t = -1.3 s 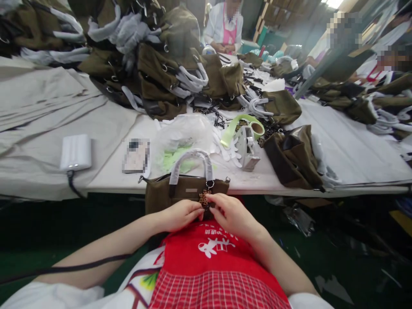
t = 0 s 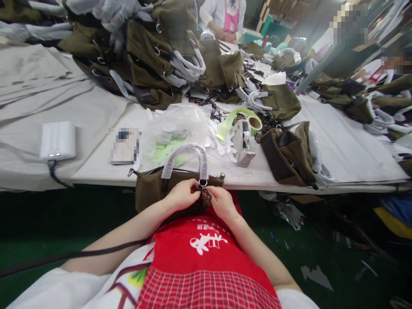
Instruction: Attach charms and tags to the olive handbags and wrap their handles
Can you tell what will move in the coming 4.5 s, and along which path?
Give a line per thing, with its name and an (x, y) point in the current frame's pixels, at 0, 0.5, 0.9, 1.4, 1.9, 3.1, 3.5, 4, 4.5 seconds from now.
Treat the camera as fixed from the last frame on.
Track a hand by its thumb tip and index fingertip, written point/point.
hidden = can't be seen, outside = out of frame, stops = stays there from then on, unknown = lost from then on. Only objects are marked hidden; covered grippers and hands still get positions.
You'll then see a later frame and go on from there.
leopard-print charm with dark chain: (205, 197) (201, 195) (193, 198) (192, 199) (192, 198) (196, 199) (192, 196) (197, 193) (195, 194)
left hand: (200, 193)/(200, 192) (201, 191)/(200, 191) (201, 192)/(201, 190) (201, 192)/(201, 190) (201, 192)/(200, 190) (199, 191)/(199, 191) (198, 186)/(198, 187) stops
right hand: (208, 191)/(202, 191) (208, 191)/(202, 189) (211, 196)/(206, 201) (209, 197)/(204, 201) (209, 195)/(203, 199) (203, 190)/(199, 196) (202, 188)/(202, 197) (203, 187)/(205, 200) (203, 189)/(200, 198)

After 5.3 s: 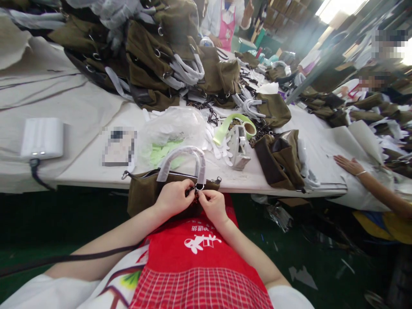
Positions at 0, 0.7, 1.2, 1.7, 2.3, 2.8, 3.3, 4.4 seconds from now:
left hand: (194, 191)/(193, 188) (193, 193)/(192, 191) (196, 188)/(195, 191) (191, 176)/(191, 181) (195, 188)/(199, 185) (197, 189)/(200, 182) (199, 182)/(196, 186) (205, 194)/(203, 200)
right hand: (200, 193)/(197, 202) (199, 194)/(197, 202) (198, 190)/(199, 204) (202, 187)/(202, 194) (202, 188)/(203, 194) (202, 182)/(201, 187) (205, 186)/(206, 185) (208, 199)/(202, 199)

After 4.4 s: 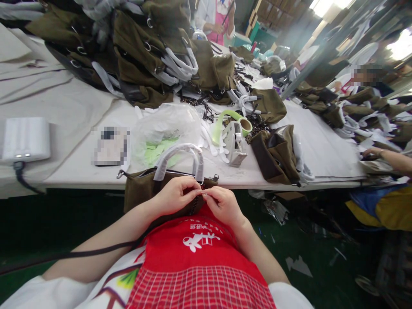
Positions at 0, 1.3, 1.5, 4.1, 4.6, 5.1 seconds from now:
olive handbag with white-wrapped handles: (166, 192) (165, 193) (162, 192) hidden hidden (160, 178)
leopard-print charm with dark chain: hidden (198, 195) (196, 198) hidden hidden (184, 180)
left hand: (201, 192)/(200, 197) (188, 190)/(191, 189) (193, 197)/(194, 193) unknown
right hand: (204, 196)/(199, 197) (206, 190)/(205, 186) (198, 197)/(199, 193) (214, 105)/(217, 103) unknown

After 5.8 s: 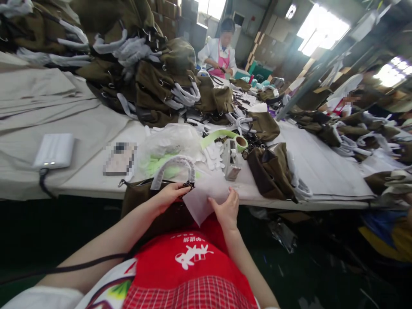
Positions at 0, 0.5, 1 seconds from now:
olive handbag with white-wrapped handles: (158, 204) (158, 212) (149, 209)
leopard-print charm with dark chain: (183, 191) (172, 192) (175, 199)
white wrapping sheet: (206, 197) (218, 199) (178, 217)
left hand: (193, 188)/(194, 189) (186, 180)/(185, 185) (192, 186)/(188, 190)
right hand: (211, 196)/(227, 188) (235, 197)/(234, 190) (187, 193)/(190, 193)

